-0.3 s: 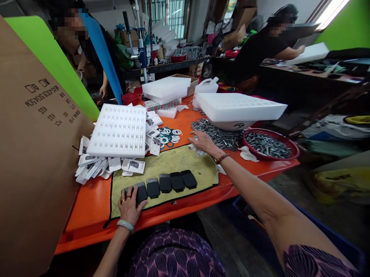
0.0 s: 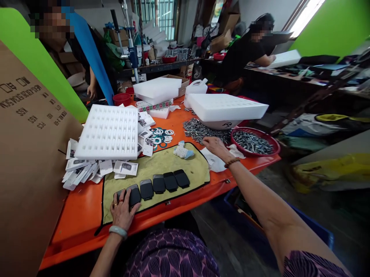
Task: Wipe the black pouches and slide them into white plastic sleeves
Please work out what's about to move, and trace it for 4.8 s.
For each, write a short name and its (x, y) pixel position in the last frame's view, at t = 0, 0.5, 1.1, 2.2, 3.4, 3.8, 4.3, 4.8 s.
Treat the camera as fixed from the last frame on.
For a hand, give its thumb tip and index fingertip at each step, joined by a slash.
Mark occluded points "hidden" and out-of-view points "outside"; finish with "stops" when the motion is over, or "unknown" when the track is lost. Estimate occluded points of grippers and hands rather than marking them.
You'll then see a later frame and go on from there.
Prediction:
black pouch: (120, 197) (120, 197) (120, 197) (120, 197) (120, 197) (120, 197) (121, 203) (111, 201)
white plastic sleeve: hidden (210, 155) (211, 155) (164, 184) (122, 237) (106, 234) (102, 234) (99, 235)
left hand: (134, 202)/(129, 191) (134, 202)/(129, 191) (134, 202)/(128, 191) (158, 190)/(160, 185) (119, 226)/(122, 230) (107, 236)/(108, 242) (103, 238)/(104, 241) (99, 240)/(102, 242)
right hand: (202, 143)/(200, 145) (211, 162)/(210, 164) (216, 160)/(214, 161) (173, 187)/(172, 190) (127, 215)/(133, 220) (121, 207)/(117, 197) (122, 209)/(118, 195) (111, 201)/(114, 193)

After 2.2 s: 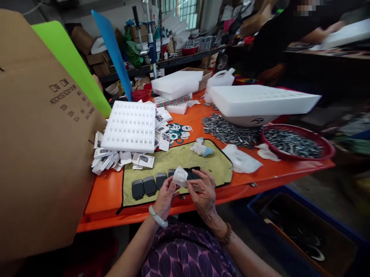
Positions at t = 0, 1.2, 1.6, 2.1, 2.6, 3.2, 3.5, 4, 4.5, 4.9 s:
black pouch: (138, 189) (138, 189) (138, 189) (138, 191) (131, 186) (133, 199) (134, 195) (133, 194) (134, 195) (132, 209)
white plastic sleeve: (180, 177) (143, 218) (129, 213) (126, 212) (124, 212) (133, 221) (132, 222) (132, 224) (139, 219) (132, 209)
left hand: (174, 182)/(176, 179) (137, 209)/(140, 213) (127, 217)/(127, 222) (124, 217)/(124, 220) (120, 218)/(123, 220) (132, 215)/(128, 219) (129, 207)/(126, 210) (123, 203)/(121, 208) (126, 206)/(123, 212) (123, 197)/(120, 203)
right hand: (190, 182)/(188, 184) (145, 200)/(150, 207) (138, 194)/(135, 185) (139, 196)/(136, 183) (130, 187)/(133, 180) (130, 203)/(127, 197) (133, 199)/(133, 192) (138, 202)/(143, 202) (140, 198)/(145, 200) (145, 190)/(149, 192)

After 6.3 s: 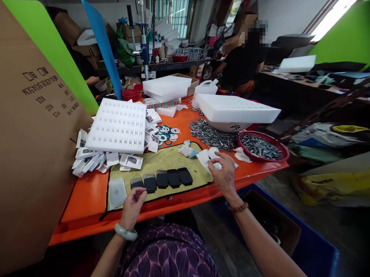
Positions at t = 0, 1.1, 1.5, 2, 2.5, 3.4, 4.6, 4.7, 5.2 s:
black pouch: (137, 184) (137, 184) (137, 184) (137, 189) (126, 190) (134, 191) (140, 201) (138, 196) (135, 187)
white plastic sleeve: (208, 158) (133, 214) (129, 224) (126, 209) (123, 207) (137, 206) (140, 199) (138, 195) (135, 187)
left hand: (147, 191)/(146, 190) (128, 202)/(131, 209) (130, 219)/(127, 223) (123, 217)/(126, 220) (125, 211)/(127, 214) (133, 207)/(129, 210) (132, 185)/(130, 191) (131, 180)/(128, 187) (131, 175)/(129, 173)
right hand: (210, 162)/(210, 164) (135, 201)/(144, 210) (134, 204)/(138, 205) (137, 192)/(134, 182) (127, 188)/(134, 178) (143, 200)/(149, 199) (146, 185)/(152, 186) (156, 182)/(162, 183) (229, 164)/(228, 166)

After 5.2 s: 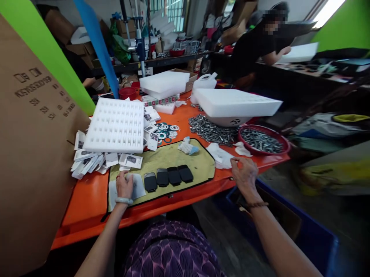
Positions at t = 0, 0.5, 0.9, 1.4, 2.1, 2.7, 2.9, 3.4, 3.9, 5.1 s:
black pouch: (150, 182) (150, 182) (150, 182) (150, 182) (150, 182) (150, 182) (150, 182) (146, 188) (147, 190) (152, 182)
white plastic sleeve: (219, 155) (215, 152) (214, 156) (156, 202) (151, 215) (143, 201) (140, 202) (145, 201) (147, 206) (152, 181)
left hand: (132, 175)/(130, 173) (144, 188)/(141, 183) (159, 190)/(156, 187) (149, 191)/(150, 196) (142, 198)/(142, 207) (139, 208)/(140, 208) (137, 206)/(138, 206) (142, 202)/(141, 205) (144, 201)/(141, 204) (144, 171)/(143, 174)
right hand: (230, 160)/(229, 162) (221, 157)/(220, 157) (217, 163)/(216, 164) (155, 193)/(156, 181) (150, 196)/(154, 208) (152, 187)/(149, 177) (152, 182)/(150, 177) (145, 190)/(148, 181) (152, 196)/(154, 187) (190, 163)/(190, 166)

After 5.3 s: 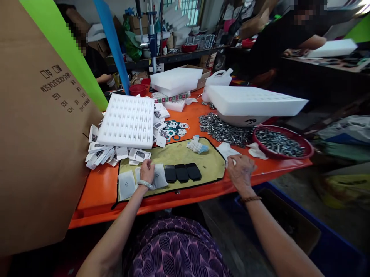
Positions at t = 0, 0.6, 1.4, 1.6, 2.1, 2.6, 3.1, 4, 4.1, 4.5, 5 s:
black pouch: (170, 174) (170, 174) (170, 174) (170, 174) (170, 174) (169, 174) (172, 158) (164, 197) (163, 198) (152, 190) (149, 226)
white plastic sleeve: (227, 152) (228, 153) (161, 214) (158, 210) (154, 208) (155, 199) (154, 202) (159, 225) (155, 226) (147, 219) (141, 234)
left hand: (153, 164)/(152, 163) (161, 177)/(157, 173) (160, 191)/(158, 194) (156, 190)/(155, 193) (158, 196)/(155, 199) (156, 199)/(156, 199) (157, 197)/(157, 198) (162, 206)/(155, 208) (160, 204)/(154, 207) (150, 196)/(145, 199) (146, 220)/(139, 223)
right hand: (228, 158)/(226, 160) (233, 158)/(232, 160) (161, 191)/(161, 185) (160, 193)/(165, 198) (166, 184)/(168, 187) (170, 178)/(169, 169) (172, 158)/(174, 154) (159, 196)/(160, 187) (158, 198)/(160, 189) (159, 203)/(166, 203) (164, 209)/(167, 215)

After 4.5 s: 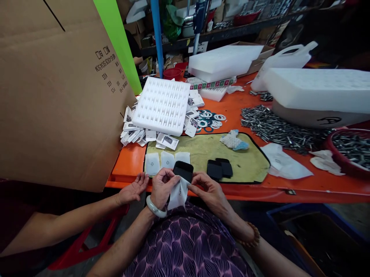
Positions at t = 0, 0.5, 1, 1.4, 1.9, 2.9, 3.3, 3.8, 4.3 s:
black pouch: (153, 164) (153, 164) (153, 164) (152, 163) (151, 162) (119, 181) hidden hidden hidden
black pouch: (168, 161) (168, 161) (168, 161) (168, 161) (168, 161) (168, 161) (168, 163) (169, 162) (147, 180)
black pouch: (183, 157) (183, 157) (183, 157) (183, 157) (183, 157) (183, 157) (183, 163) (178, 165) (150, 181)
black pouch: (183, 172) (184, 199) (170, 190) hidden hidden hidden hidden hidden hidden
white plastic sleeve: (153, 164) (153, 164) (153, 164) (152, 163) (150, 161) (119, 181) hidden hidden hidden
white plastic sleeve: (168, 160) (168, 160) (168, 160) (168, 160) (168, 160) (168, 160) (168, 163) (169, 161) (147, 178)
white plastic sleeve: (183, 157) (183, 157) (183, 157) (183, 157) (183, 157) (183, 157) (183, 163) (178, 165) (150, 181)
white plastic sleeve: (178, 194) (184, 199) (169, 187) (165, 160) (160, 165) (121, 179) hidden hidden hidden
left hand: (180, 176)/(174, 179) (180, 194)/(173, 195) (163, 182)/(165, 179) unknown
right hand: (189, 185)/(194, 187) (199, 190)/(201, 196) (168, 166)/(173, 169) (156, 160)/(155, 156) (155, 154)/(154, 156) (128, 177)/(126, 178) (183, 162)/(187, 156) (179, 163)/(182, 158) (149, 176)/(153, 174)

